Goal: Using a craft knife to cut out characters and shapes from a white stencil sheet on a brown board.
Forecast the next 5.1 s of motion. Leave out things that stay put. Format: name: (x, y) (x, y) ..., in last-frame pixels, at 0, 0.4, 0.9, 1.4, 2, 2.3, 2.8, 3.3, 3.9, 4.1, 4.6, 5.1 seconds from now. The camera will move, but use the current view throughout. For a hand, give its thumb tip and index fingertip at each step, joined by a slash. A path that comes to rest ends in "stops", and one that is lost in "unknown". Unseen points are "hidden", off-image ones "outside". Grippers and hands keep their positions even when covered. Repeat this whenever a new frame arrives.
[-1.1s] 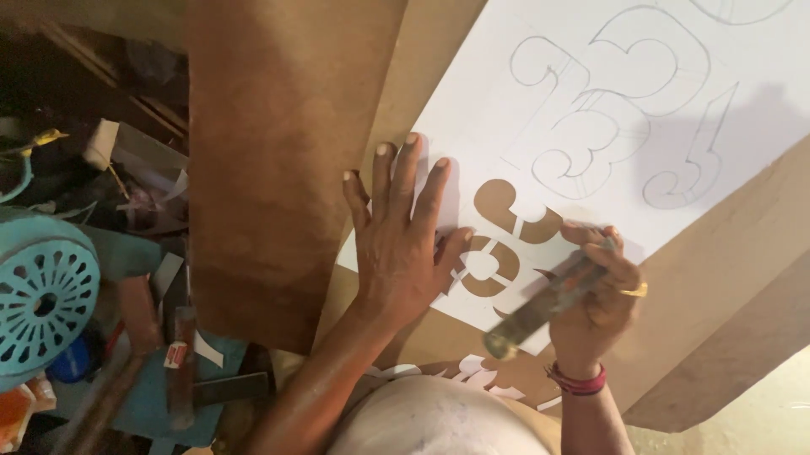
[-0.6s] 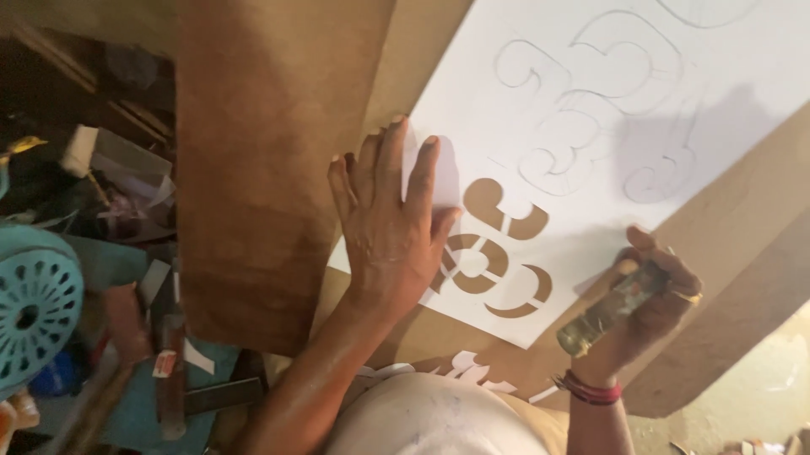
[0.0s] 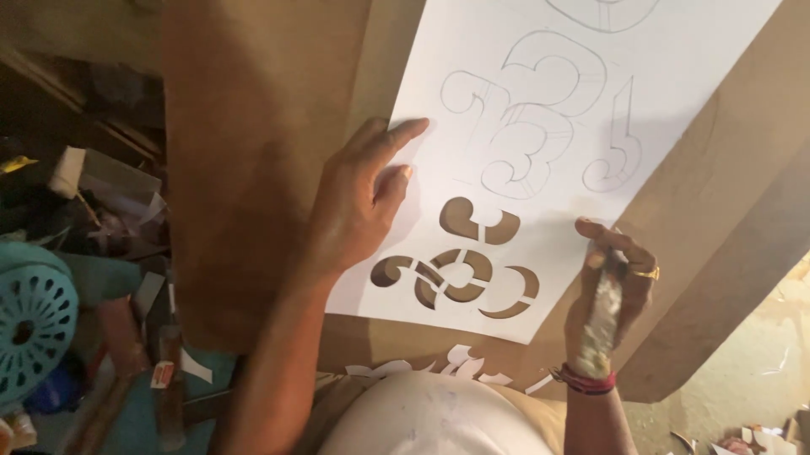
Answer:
white stencil sheet: (544, 139) (443, 114) (458, 99) (454, 105) (459, 113) stops
long dark and red craft knife: (602, 316) (647, 321) (590, 246) (538, 195) (508, 157) (495, 145) (487, 141) (480, 162) (472, 155) (476, 157) (473, 149) (481, 147)
left hand: (404, 170)/(423, 122) (332, 191)/(323, 140) (370, 152)/(321, 102) (389, 177)/(317, 122) (401, 183)/(341, 127) (406, 184)/(346, 123) (405, 182)/(346, 123) (402, 181)/(346, 121) (399, 181)/(342, 120) (398, 180)/(340, 119) stops
right hand: (603, 253)/(608, 243) (623, 274)/(626, 225) (499, 216)/(503, 204) (476, 172)/(471, 157) (433, 154)/(440, 140) (430, 150)/(429, 148) (426, 149)/(425, 139) (419, 154)/(418, 153) (415, 159)/(415, 157) (415, 160)/(413, 162) (418, 158)/(411, 158) (424, 161)/(414, 158)

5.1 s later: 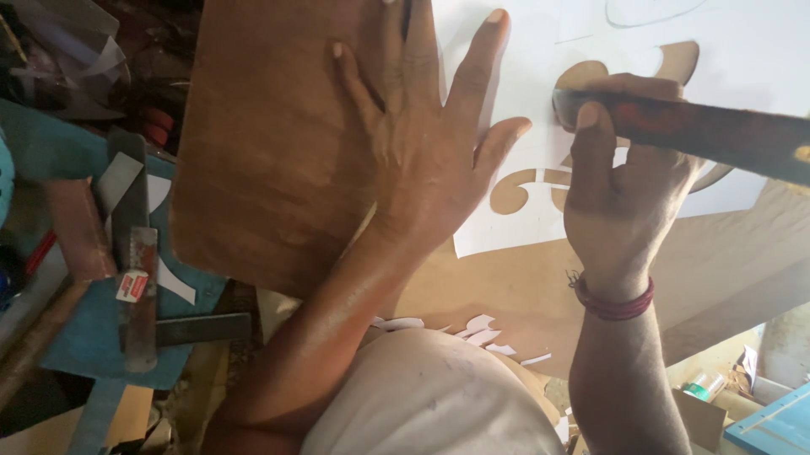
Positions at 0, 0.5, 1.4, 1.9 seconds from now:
white stencil sheet: (626, 70) (626, 70) (626, 70) outside
long dark and red craft knife: (702, 130) (699, 132) (731, 189) (681, 181)
left hand: (517, 126)/(497, 17) (516, 124)/(494, 15) (519, 131)/(490, 20) (496, 118)/(494, 33)
right hand: (596, 121)/(582, 113) (597, 120)/(589, 109) (641, 142)/(656, 126) (594, 189)/(579, 159)

